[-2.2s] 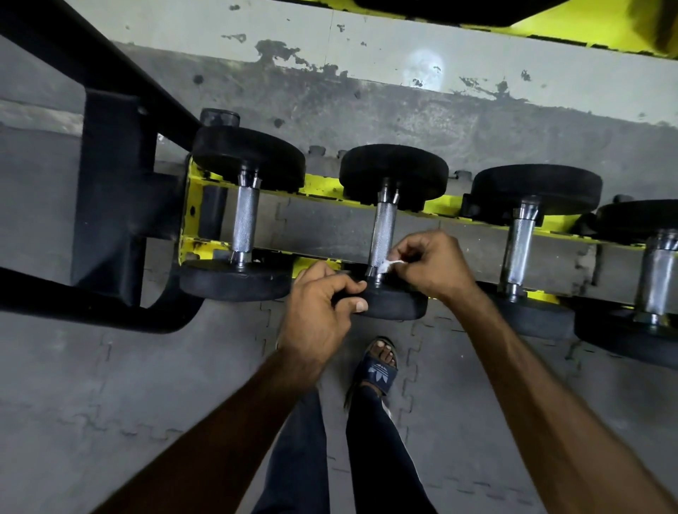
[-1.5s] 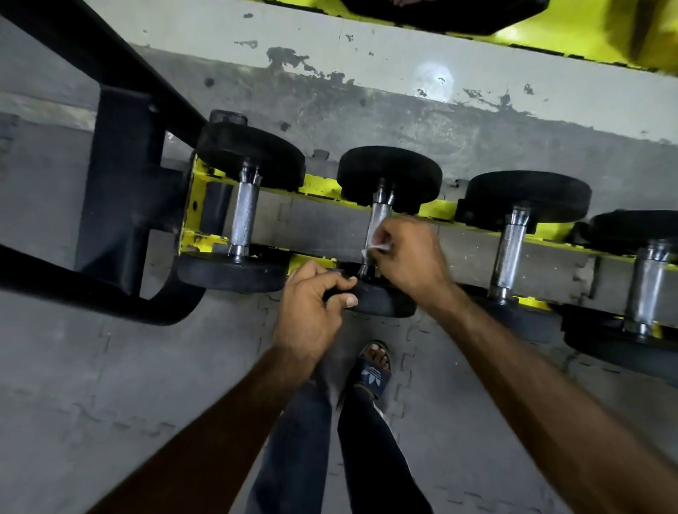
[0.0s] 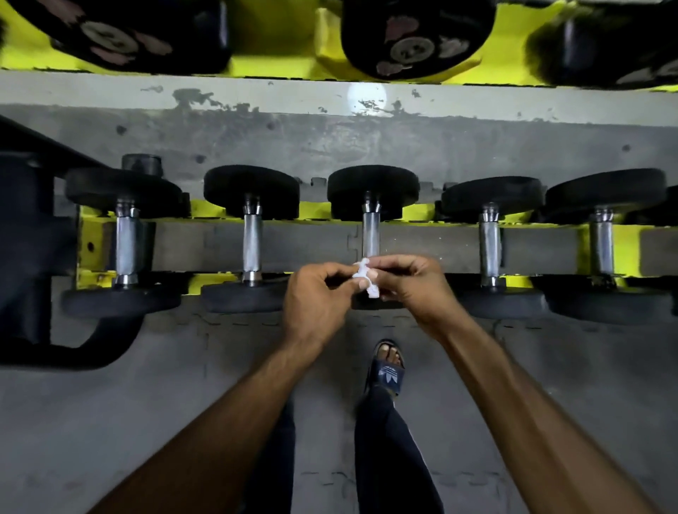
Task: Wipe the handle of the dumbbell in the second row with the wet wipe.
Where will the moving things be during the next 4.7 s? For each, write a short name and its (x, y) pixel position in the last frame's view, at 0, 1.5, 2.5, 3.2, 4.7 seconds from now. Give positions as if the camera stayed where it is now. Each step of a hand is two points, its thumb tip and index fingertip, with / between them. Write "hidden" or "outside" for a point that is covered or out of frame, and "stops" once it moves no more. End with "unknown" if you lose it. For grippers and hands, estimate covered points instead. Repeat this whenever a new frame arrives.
small white wet wipe: (367, 277) (378, 275) (367, 228) hidden (382, 249)
left hand: (364, 279)/(360, 268) (361, 290)/(360, 289) stops
right hand: (368, 275)/(365, 263) (387, 276)/(388, 272) (379, 232)/(368, 228) (358, 241)/(352, 239) (381, 247)/(377, 239)

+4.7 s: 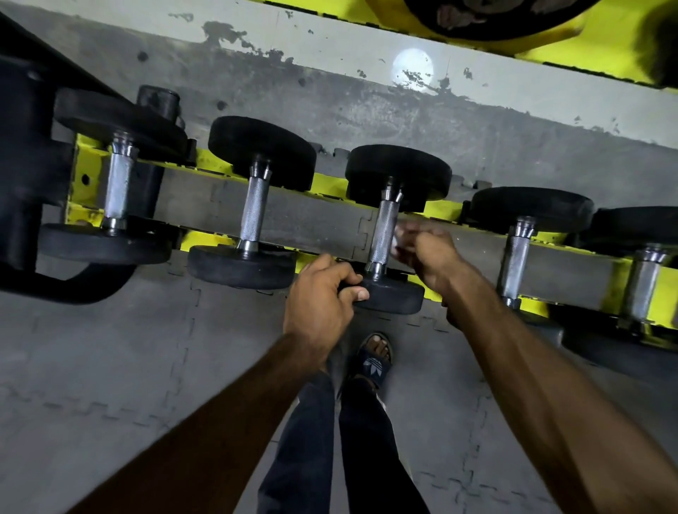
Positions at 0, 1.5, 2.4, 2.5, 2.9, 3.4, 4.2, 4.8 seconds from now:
small white wet wipe: (395, 243) hidden (364, 253) (389, 261) (367, 264) (375, 243) (389, 208) (377, 197)
right hand: (394, 241)/(392, 231) (356, 248)/(356, 249) (385, 268)/(367, 258) (390, 270)/(372, 266) (372, 267)/(366, 265) (367, 256)/(371, 259) (394, 211)/(391, 197) (398, 210)/(392, 201)

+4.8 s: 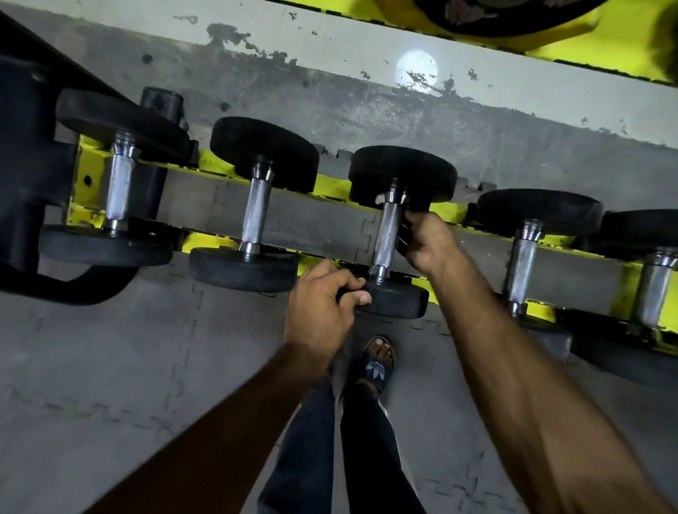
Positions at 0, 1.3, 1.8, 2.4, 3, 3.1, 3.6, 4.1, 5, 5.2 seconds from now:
small white wet wipe: (380, 199) (378, 229) (379, 209) (402, 254) (397, 245) (389, 242) (367, 255) (400, 246) (461, 305) (544, 428)
left hand: (365, 291)/(362, 292) (366, 293)/(361, 292) (365, 293)/(361, 293) (364, 296)/(361, 292) (365, 295)/(362, 292) (366, 294)/(363, 293) (367, 293)/(362, 291) (363, 292)/(359, 292) (383, 331)/(380, 316) (474, 443)/(461, 379)
right hand: (402, 212)/(395, 203) (386, 227)/(381, 221) (391, 222)/(385, 221) (400, 250)/(401, 251) (395, 249)/(395, 238) (399, 247)/(387, 233) (375, 248)/(367, 246) (398, 256)/(384, 247) (466, 303)/(470, 285) (562, 430)/(580, 419)

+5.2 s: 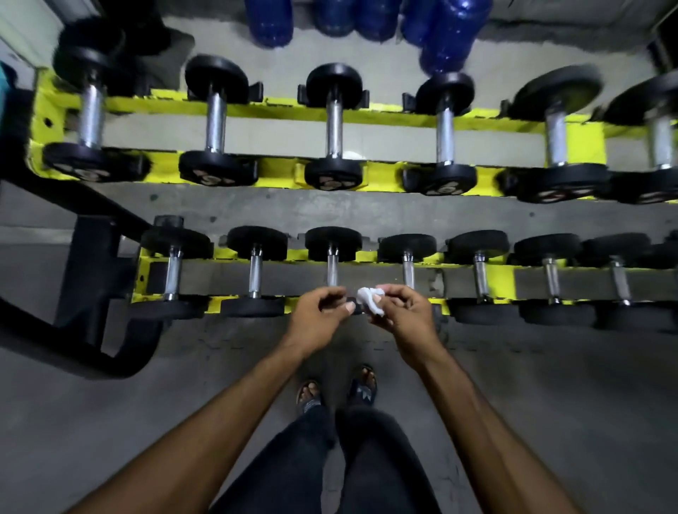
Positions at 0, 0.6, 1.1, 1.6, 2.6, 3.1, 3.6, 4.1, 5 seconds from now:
small white wet wipe: (371, 300) (440, 313) (496, 292) (536, 301) (468, 268) (423, 290) (421, 295) stops
left hand: (350, 307)/(346, 293) (428, 321)/(428, 314) (484, 301)/(498, 291) (533, 306)/(542, 304) (429, 289)/(435, 284) (418, 301)/(387, 301) (432, 308)/(391, 311) (428, 311)/(383, 304) (426, 311)/(383, 301)
right hand: (377, 300)/(378, 293) (444, 308)/(438, 301) (496, 299)/(491, 287) (545, 300)/(529, 296) (471, 270)/(467, 271) (424, 291)/(421, 289) (400, 292)/(401, 290) (425, 299)/(423, 300) (421, 301)/(418, 300)

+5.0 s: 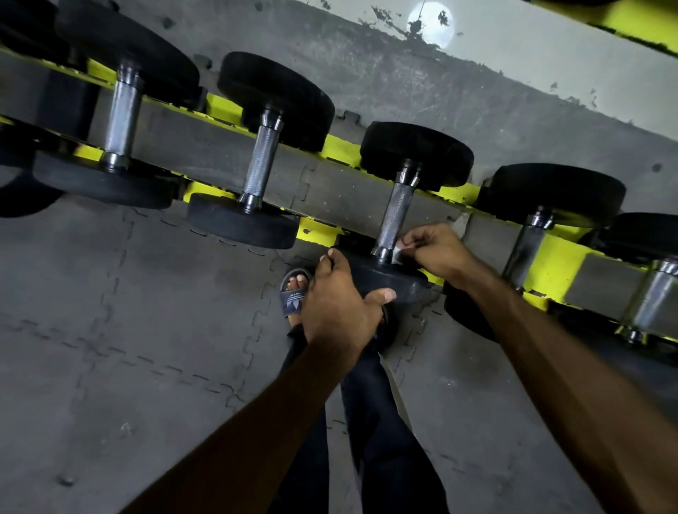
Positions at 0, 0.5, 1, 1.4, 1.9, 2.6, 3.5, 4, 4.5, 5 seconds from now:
small white wet wipe: (398, 251) (376, 237) (385, 232) (380, 230) (373, 228) (403, 215) (402, 242) (365, 245) (377, 255) (386, 248)
left hand: (391, 285)/(327, 241) (390, 288)/(343, 245) (385, 288)/(355, 249) (385, 286)/(355, 247) (385, 287)/(356, 247) (386, 288)/(356, 247) (386, 289)/(356, 249) (380, 289)/(355, 251) stops
right hand: (402, 258)/(398, 254) (379, 243)/(380, 242) (393, 242)/(378, 223) (395, 229)/(388, 223) (379, 226)/(383, 226) (404, 218)/(406, 206) (400, 246)/(399, 237) (372, 239)/(377, 240) (389, 253)/(380, 254) (401, 254)/(388, 252)

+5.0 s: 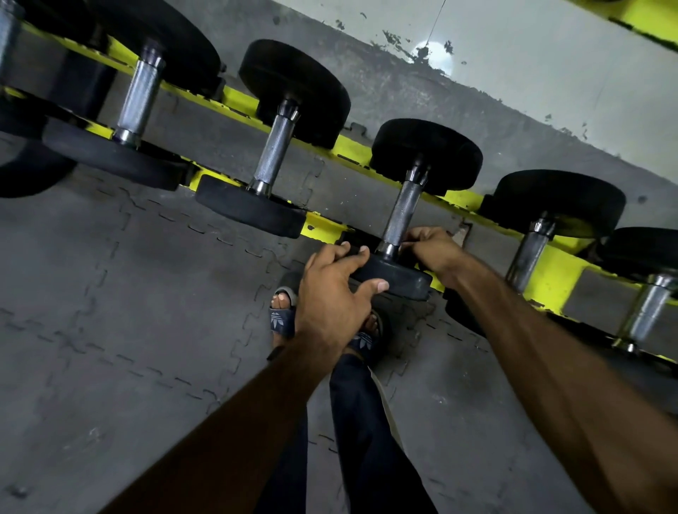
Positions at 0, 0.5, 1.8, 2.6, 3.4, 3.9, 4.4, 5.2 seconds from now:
small white wet wipe: (393, 243) (402, 236) (413, 219) hidden hidden (401, 220) (411, 237) (405, 224)
right hand: (406, 253)/(394, 249) (405, 237)/(402, 227) (414, 217)/(411, 210) (416, 195)/(406, 181) (403, 191)/(399, 187) (404, 230)/(401, 232) (413, 235)/(414, 226) (406, 224)/(414, 221)

